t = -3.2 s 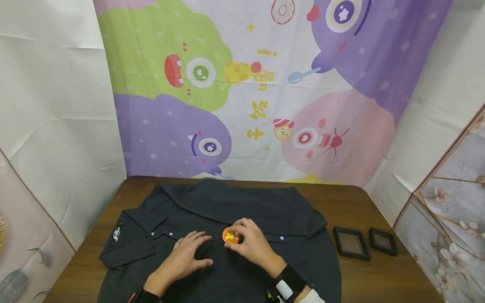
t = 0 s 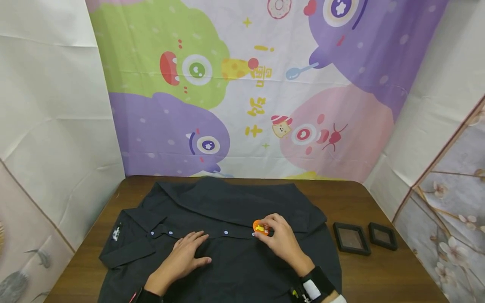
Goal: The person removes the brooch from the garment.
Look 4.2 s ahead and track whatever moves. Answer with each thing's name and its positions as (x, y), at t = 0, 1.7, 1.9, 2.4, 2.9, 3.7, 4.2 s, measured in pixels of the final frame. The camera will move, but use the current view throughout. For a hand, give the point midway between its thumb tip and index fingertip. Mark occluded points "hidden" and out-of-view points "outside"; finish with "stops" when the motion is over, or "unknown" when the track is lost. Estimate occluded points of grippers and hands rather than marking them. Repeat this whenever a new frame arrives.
round orange brooch with yellow design: (260, 226) (277, 226) (279, 225) (285, 225) (290, 225) (301, 223) (310, 223)
right hand: (253, 226) (269, 225) (272, 225) (277, 224) (282, 223) (293, 221) (301, 221)

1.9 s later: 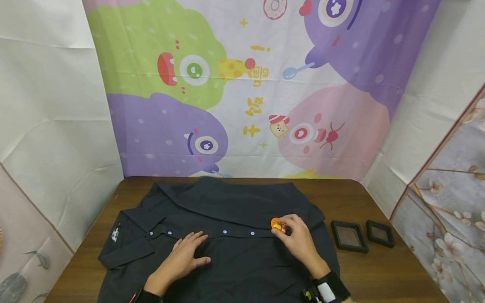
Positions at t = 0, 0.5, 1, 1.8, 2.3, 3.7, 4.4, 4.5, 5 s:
round orange brooch with yellow design: (277, 224) (283, 224) (288, 224) (299, 221) (307, 221) (334, 217) (349, 220) (351, 220) (361, 223)
right hand: (270, 223) (275, 223) (280, 222) (291, 219) (299, 219) (325, 216) (339, 217) (341, 217) (351, 220)

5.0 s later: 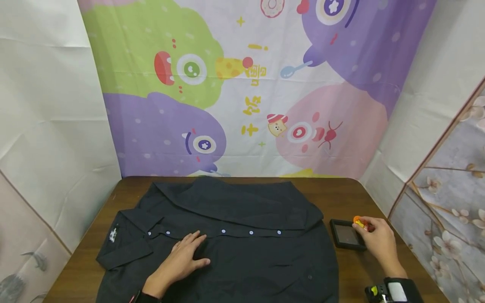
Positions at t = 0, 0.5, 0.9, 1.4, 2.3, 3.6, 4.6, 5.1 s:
round orange brooch with yellow design: (359, 221) (364, 223) (369, 226) (376, 227) (378, 230) stops
right hand: (349, 219) (353, 220) (359, 222) (366, 224) (367, 227) (373, 230) (368, 230) (368, 228)

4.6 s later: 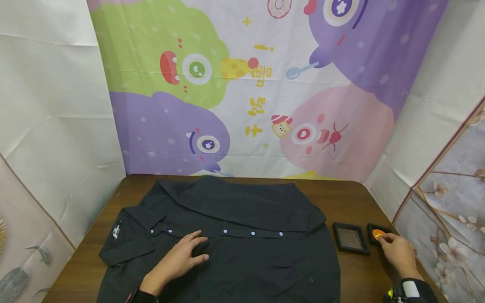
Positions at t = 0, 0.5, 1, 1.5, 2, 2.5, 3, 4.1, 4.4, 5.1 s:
left hand: (208, 243) (208, 242) (208, 239) (207, 237) (206, 236) (205, 236) (205, 235) stops
right hand: (372, 234) (371, 232) (366, 226) (362, 222) (358, 220) (350, 218) (343, 216) (327, 215) (322, 215) (307, 216)

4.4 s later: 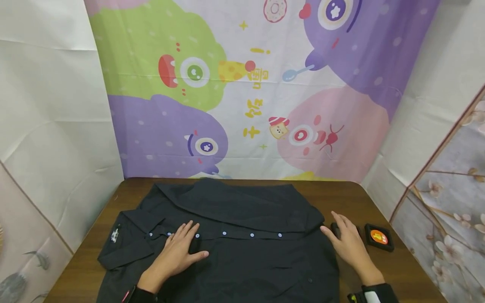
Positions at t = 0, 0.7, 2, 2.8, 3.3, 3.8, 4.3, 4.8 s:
left hand: (204, 233) (203, 234) (200, 235) (198, 237) (197, 236) (196, 236) (195, 236) (190, 238)
right hand: (320, 215) (305, 217) (272, 217) (259, 217) (253, 218) (244, 220) (236, 220) (224, 226)

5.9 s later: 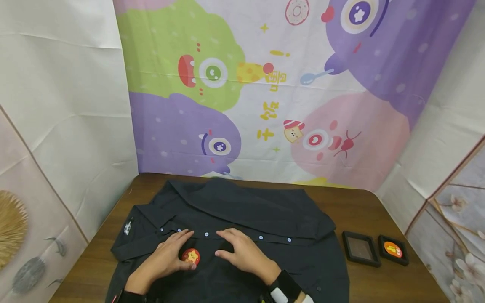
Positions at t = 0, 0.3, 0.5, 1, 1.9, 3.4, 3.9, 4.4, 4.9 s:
left hand: (196, 244) (193, 246) (194, 247) (191, 251) (189, 254) (187, 256) (187, 255) (187, 253) (189, 250)
right hand: (215, 238) (209, 238) (206, 240) (197, 245) (187, 255) (192, 254) (193, 254) (196, 253) (198, 252)

